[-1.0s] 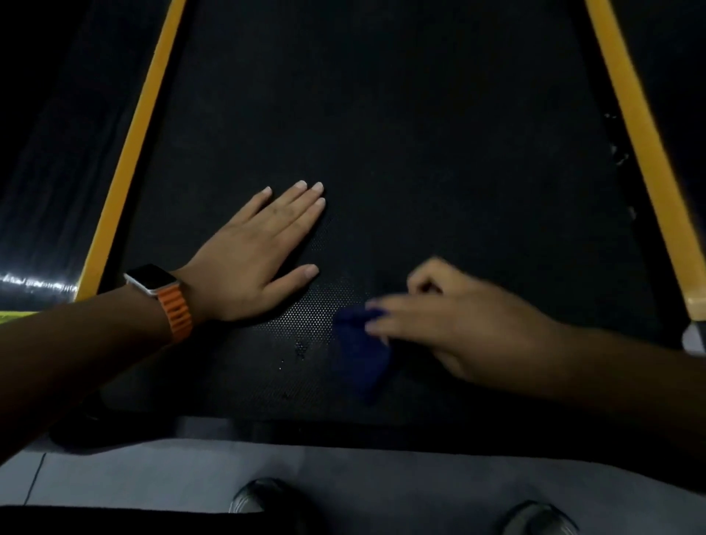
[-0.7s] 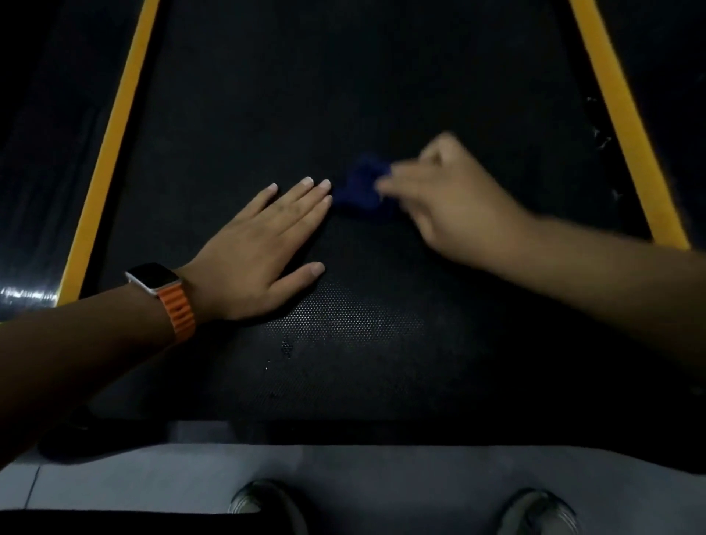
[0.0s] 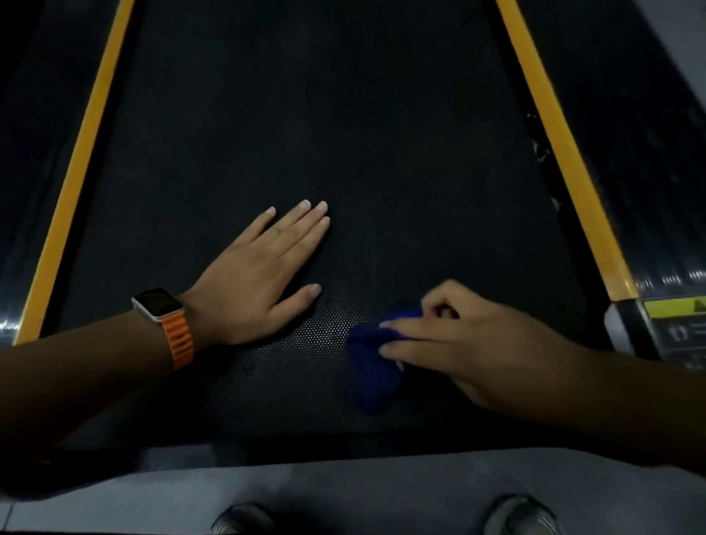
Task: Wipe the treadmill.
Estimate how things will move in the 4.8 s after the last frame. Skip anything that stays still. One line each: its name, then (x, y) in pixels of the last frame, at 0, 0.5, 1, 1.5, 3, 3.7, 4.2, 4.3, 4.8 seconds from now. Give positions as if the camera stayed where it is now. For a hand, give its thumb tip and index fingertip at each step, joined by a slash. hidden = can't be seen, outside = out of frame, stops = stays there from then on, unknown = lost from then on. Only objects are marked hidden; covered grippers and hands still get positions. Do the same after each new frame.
dark blue rag: (381, 359) (417, 363) (438, 273) (502, 290) (316, 329) (350, 343) (365, 332) (369, 325) (323, 339)
left hand: (318, 284)/(324, 215) (350, 292)/(353, 220) (397, 309)/(379, 242) (399, 344)/(379, 279) (288, 354)/(273, 292) (228, 358)/(213, 296) (209, 358)/(195, 298) (190, 354)/(175, 297) (146, 359)/(128, 306)
right hand: (431, 368)/(384, 363) (471, 378)/(423, 365) (494, 298)/(458, 272) (526, 327)/(529, 289) (330, 376)/(342, 339) (359, 381)/(365, 352) (370, 363)/(382, 340) (370, 357)/(390, 346) (330, 369)/(349, 357)

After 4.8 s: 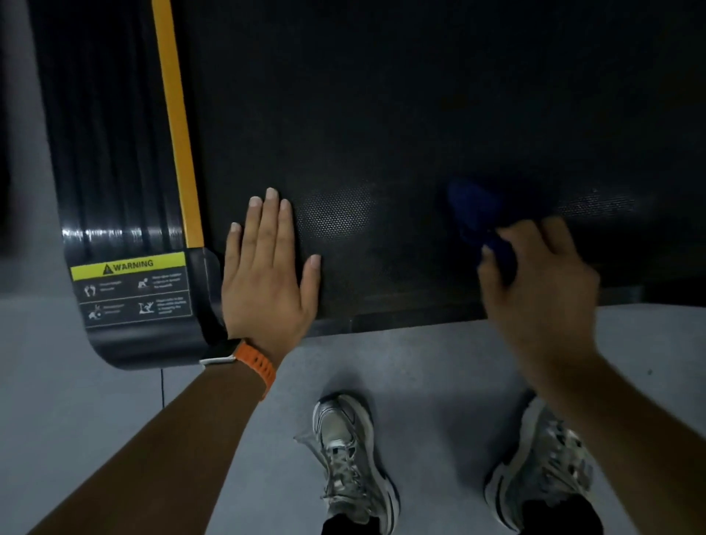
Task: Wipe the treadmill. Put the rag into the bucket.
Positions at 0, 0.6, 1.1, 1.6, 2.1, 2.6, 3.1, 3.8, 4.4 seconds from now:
dark blue rag: (482, 221) (352, 220) (267, 236) (200, 130) (209, 102) (215, 133) (255, 213) hidden hidden
left hand: (308, 249)/(274, 201) (227, 259)/(192, 209) (192, 268)/(169, 214) (195, 268)/(171, 213) (197, 268)/(170, 212) (198, 270)/(171, 213) (212, 254)/(180, 208) unknown
right hand: (495, 246)/(510, 235) (346, 259)/(357, 250) (267, 274)/(273, 265) (223, 144)/(210, 116) (240, 123)/(226, 96) (248, 151)/(238, 128) (267, 226)/(261, 200) unknown

